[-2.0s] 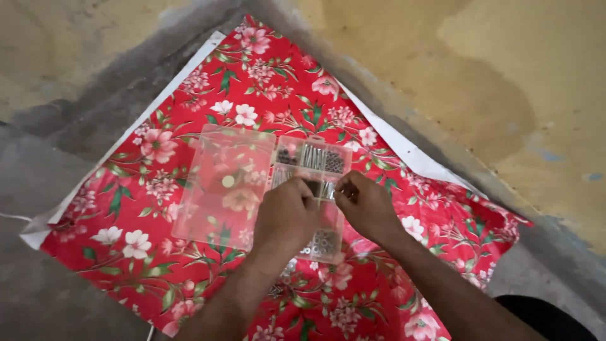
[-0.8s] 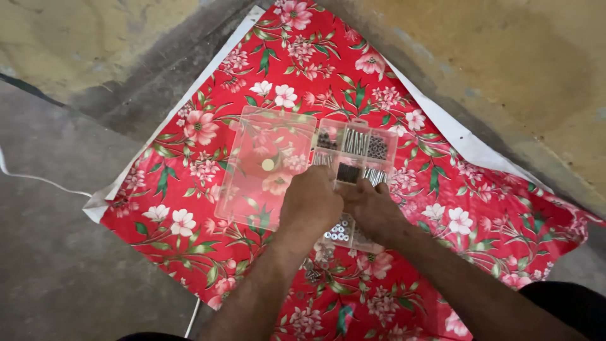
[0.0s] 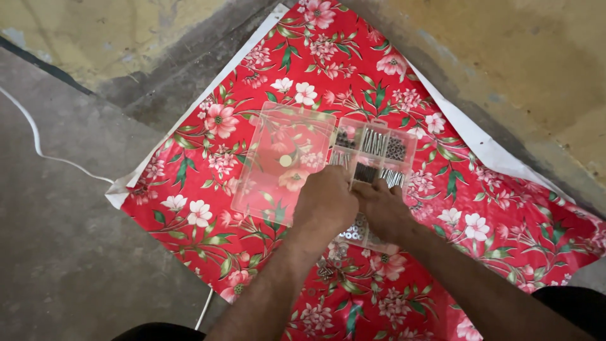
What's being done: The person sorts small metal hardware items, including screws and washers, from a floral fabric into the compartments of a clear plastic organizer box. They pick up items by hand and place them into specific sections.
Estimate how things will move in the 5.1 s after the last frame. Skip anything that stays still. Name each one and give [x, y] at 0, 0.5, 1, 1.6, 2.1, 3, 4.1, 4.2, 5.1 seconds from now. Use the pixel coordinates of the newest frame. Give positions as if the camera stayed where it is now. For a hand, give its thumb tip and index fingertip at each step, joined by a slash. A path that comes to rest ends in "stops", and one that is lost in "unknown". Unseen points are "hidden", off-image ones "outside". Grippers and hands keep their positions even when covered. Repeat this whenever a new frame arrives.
left hand: [346, 192]/[344, 187] [361, 206]/[341, 190] [353, 198]/[345, 190] [348, 199]/[341, 192] [353, 207]/[342, 195] [349, 204]/[340, 196] [351, 205]/[347, 196] [351, 204]/[348, 195] [359, 207]/[343, 198]
right hand: [368, 215]/[350, 200] [383, 210]/[356, 191] [375, 210]/[356, 189] [375, 215]/[363, 195] [376, 215]/[359, 189] [374, 216]/[366, 199] [375, 209]/[363, 196] stops

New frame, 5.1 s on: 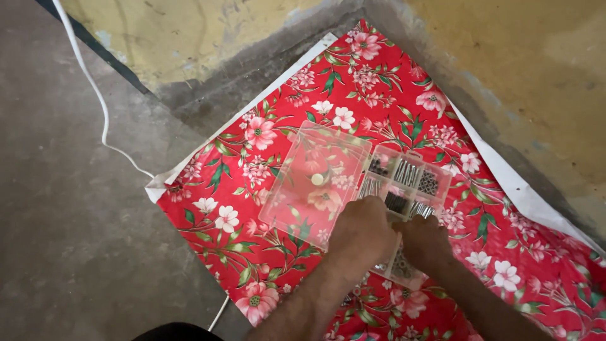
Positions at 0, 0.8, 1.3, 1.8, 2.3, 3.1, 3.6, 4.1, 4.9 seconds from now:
left hand: [397, 233]/[381, 222] [394, 232]/[385, 220] [391, 233]/[380, 224] [401, 237]/[381, 222] [399, 235]/[381, 223] [392, 230]/[382, 223] [395, 227]/[381, 222] [385, 228]/[375, 220] [396, 232]/[377, 224]

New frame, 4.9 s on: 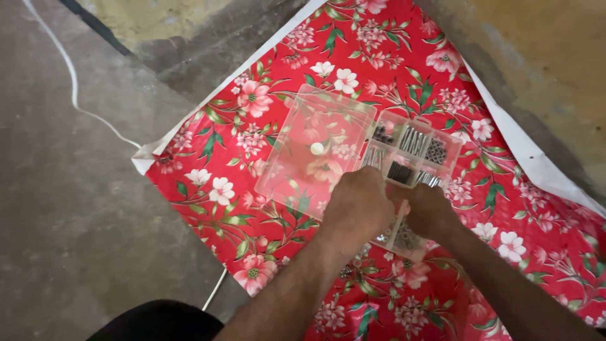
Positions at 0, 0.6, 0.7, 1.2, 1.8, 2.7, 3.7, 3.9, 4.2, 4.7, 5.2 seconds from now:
left hand: [400, 202]/[378, 194] [389, 190]/[385, 187] [388, 192]/[385, 187] [389, 190]/[385, 186] [397, 191]/[395, 184] [402, 196]/[392, 188] [394, 194]/[404, 189] [392, 193]/[403, 184] [394, 189]/[400, 184] [388, 190]/[396, 184] [391, 190]/[394, 183]
right hand: [412, 214]/[387, 192] [407, 217]/[397, 204] [402, 219]/[392, 202] [412, 214]/[392, 194] [404, 218]/[393, 193] [417, 220]/[399, 201] [419, 223]/[396, 205] [419, 224]/[394, 203] [413, 219]/[393, 203] [411, 220]/[394, 196] [415, 219]/[390, 201]

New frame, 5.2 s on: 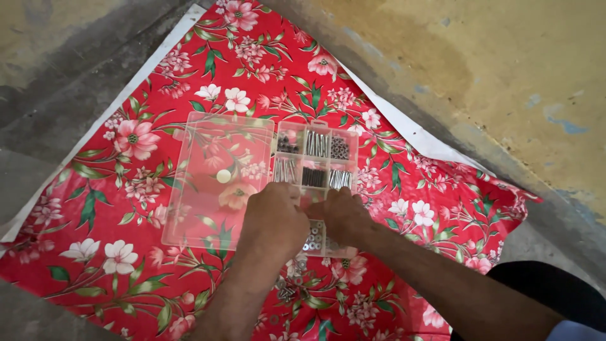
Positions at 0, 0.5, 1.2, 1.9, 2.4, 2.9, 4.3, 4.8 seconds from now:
left hand: [297, 207]/[299, 199] [291, 212]/[295, 199] [295, 210]/[294, 203] [290, 209]/[289, 201] [294, 211]/[291, 203] [283, 208]/[278, 209] [273, 189]/[271, 191] [264, 189]/[264, 190]
right hand: [329, 224]/[304, 213] [335, 224]/[317, 209] [312, 212]/[304, 207] [298, 225]/[300, 205] [303, 228]/[303, 209] [306, 218]/[294, 208] [297, 296]/[292, 287] [306, 296]/[282, 275]

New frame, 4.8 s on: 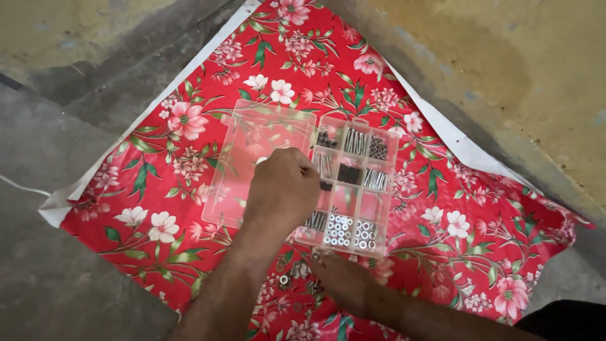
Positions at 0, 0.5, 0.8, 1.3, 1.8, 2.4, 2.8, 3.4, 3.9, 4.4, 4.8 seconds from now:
small shiny split washer: hidden hidden hidden hidden hidden hidden hidden [355, 213] [371, 203] [417, 200] [406, 199]
left hand: [310, 173]/[309, 175] [310, 177]/[309, 181] [314, 177]/[310, 180] [313, 174]/[310, 178] [315, 170]/[311, 169] [319, 176]/[318, 179] [320, 177]/[317, 181] [337, 199]/[341, 199] [353, 198]/[355, 194] [352, 191]/[350, 190] [349, 191]/[348, 190]
right hand: [332, 287]/[310, 262] [325, 281]/[316, 273] [326, 277]/[325, 274] [333, 282]/[332, 280] [290, 285]/[272, 273] [288, 287]/[276, 277] [287, 283]/[275, 272] [358, 213]/[351, 209] [369, 212]/[366, 205] [393, 206]/[393, 200] [386, 206]/[386, 199]

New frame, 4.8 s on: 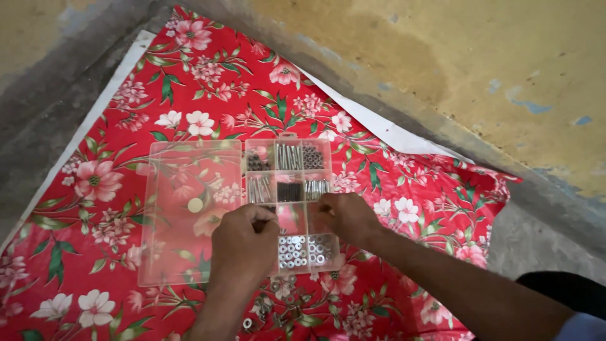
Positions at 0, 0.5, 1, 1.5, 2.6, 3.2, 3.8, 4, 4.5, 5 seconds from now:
thin silver screw: hidden [267, 206] [266, 207] hidden [214, 215] hidden hidden hidden hidden hidden
small shiny split washer: [331, 211] [319, 212] [307, 213] hidden [289, 224] [289, 224] hidden hidden hidden hidden
left hand: [273, 221]/[273, 219] [271, 220]/[272, 219] [270, 221]/[271, 221] [268, 223]/[268, 221] [228, 214]/[232, 212] [230, 216]/[234, 217] [228, 217]/[233, 218] [231, 215]/[235, 218] [240, 220]/[245, 217] [282, 222]/[286, 213]
right hand: [323, 218]/[321, 210] [343, 239]/[313, 218] [345, 242]/[311, 214] [346, 235]/[312, 210] outside/[272, 323] [321, 326]/[286, 298] outside [277, 340]/[277, 332] [269, 336]/[271, 327] [309, 220]/[304, 215]

